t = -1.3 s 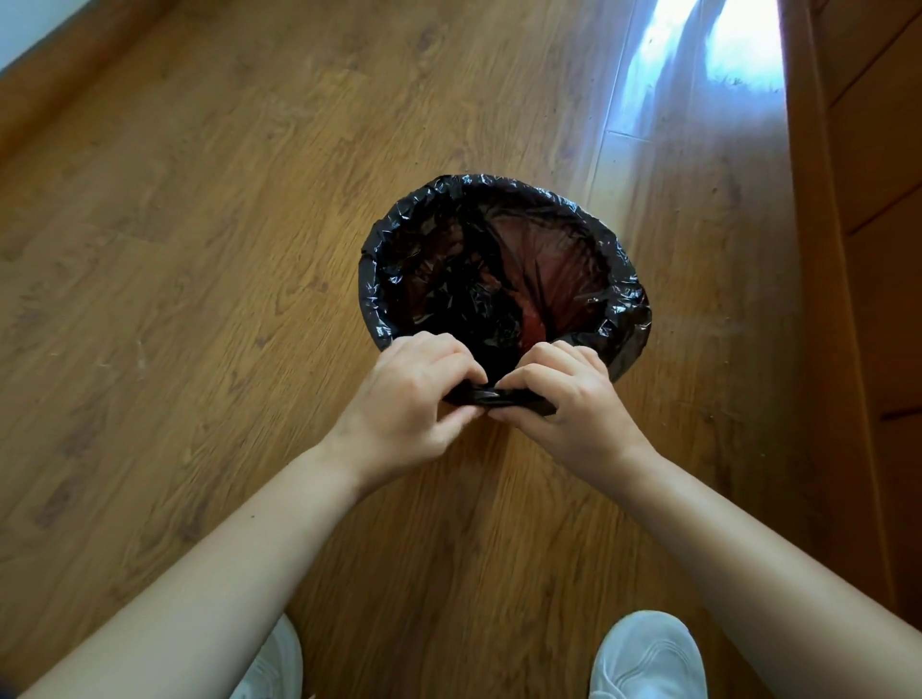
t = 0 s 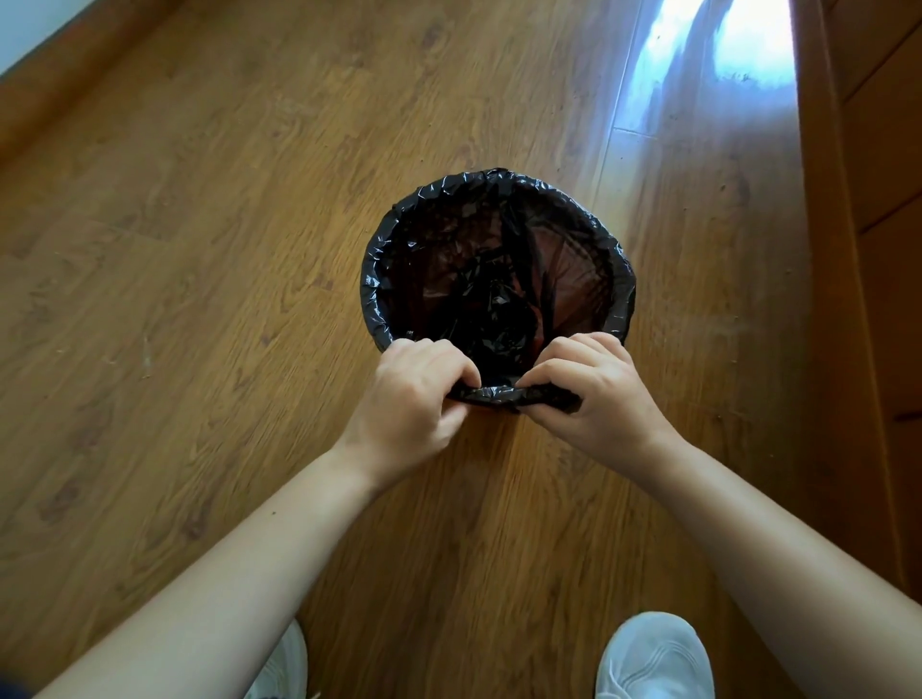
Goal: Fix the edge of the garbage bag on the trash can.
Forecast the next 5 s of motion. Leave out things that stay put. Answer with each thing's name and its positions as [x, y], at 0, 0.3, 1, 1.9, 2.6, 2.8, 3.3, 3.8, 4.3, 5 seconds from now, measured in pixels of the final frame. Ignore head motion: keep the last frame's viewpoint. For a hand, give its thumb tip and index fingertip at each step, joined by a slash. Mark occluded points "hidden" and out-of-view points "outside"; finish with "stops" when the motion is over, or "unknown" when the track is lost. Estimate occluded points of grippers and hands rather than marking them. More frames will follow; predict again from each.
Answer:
left hand: [457, 397]/[469, 386] [445, 395]/[469, 384] [451, 397]/[467, 381] [449, 394]/[465, 383] [475, 394]/[478, 378] [458, 400]/[467, 381] [500, 413]/[492, 378] [457, 392]/[470, 379] [493, 397]/[497, 382] [494, 405]/[495, 386]
right hand: [521, 401]/[522, 387] [529, 390]/[532, 384] [510, 401]/[513, 361] [498, 400]/[505, 374] [506, 396]/[510, 369] [515, 401]/[519, 362] [510, 393]/[518, 382] [535, 397]/[535, 369] [519, 398]/[524, 375] [512, 404]/[524, 390]

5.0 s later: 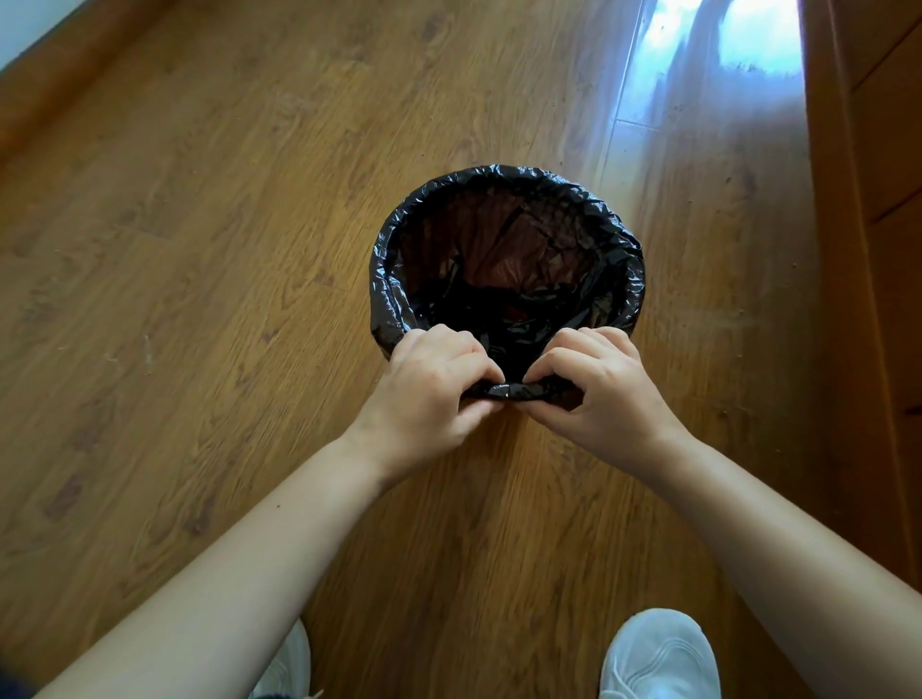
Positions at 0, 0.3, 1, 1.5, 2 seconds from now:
left hand: [497, 400]/[498, 381] [476, 398]/[485, 379] [469, 391]/[480, 374] [489, 396]/[495, 378] [480, 402]/[485, 369]
right hand: [515, 399]/[527, 385] [541, 397]/[532, 369] [544, 399]/[543, 372] [521, 397]/[535, 379] [533, 393]/[543, 372]

